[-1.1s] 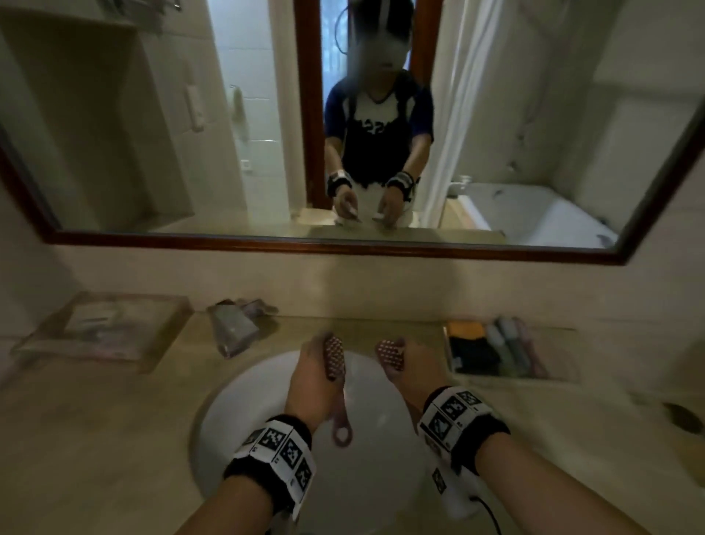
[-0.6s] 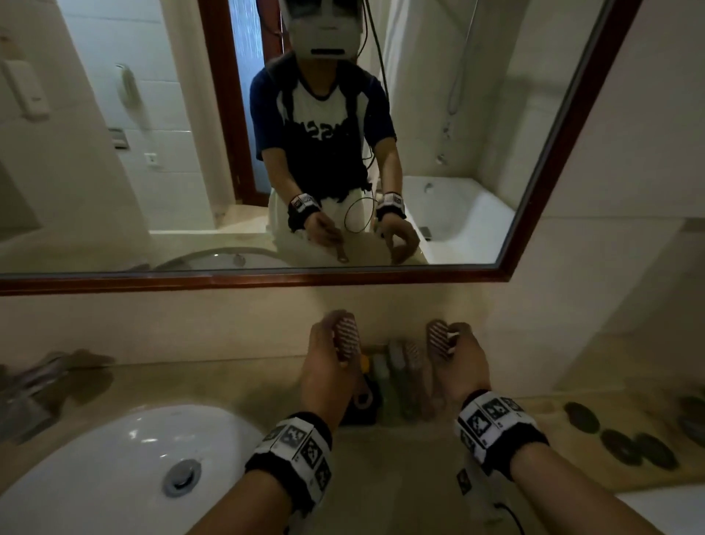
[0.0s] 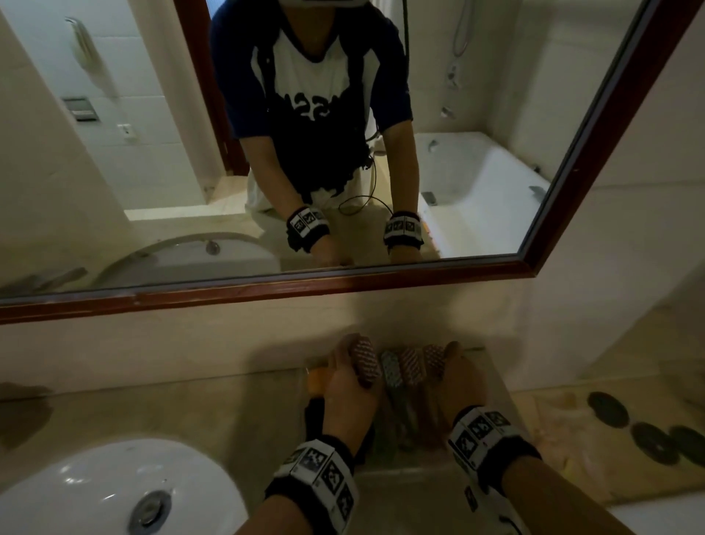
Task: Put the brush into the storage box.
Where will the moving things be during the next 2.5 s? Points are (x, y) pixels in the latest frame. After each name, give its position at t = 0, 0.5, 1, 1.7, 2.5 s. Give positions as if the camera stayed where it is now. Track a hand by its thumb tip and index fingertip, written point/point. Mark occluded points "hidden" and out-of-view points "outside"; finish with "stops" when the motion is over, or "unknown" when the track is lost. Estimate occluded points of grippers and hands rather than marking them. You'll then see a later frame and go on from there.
pink scrub brush: (366, 365) (365, 368) (385, 431) (376, 438) (371, 445)
green scrub brush: (376, 395) (376, 395) (376, 395) (376, 395) (371, 371)
left hand: (381, 375)/(360, 334) (365, 356)/(359, 336) (389, 426)/(380, 413) (376, 436)/(373, 420) (353, 434)/(361, 416)
right hand: (430, 370)/(448, 349) (403, 382)/(406, 369) (418, 413)/(410, 402) (370, 396)/(379, 392) (357, 389)/(374, 361)

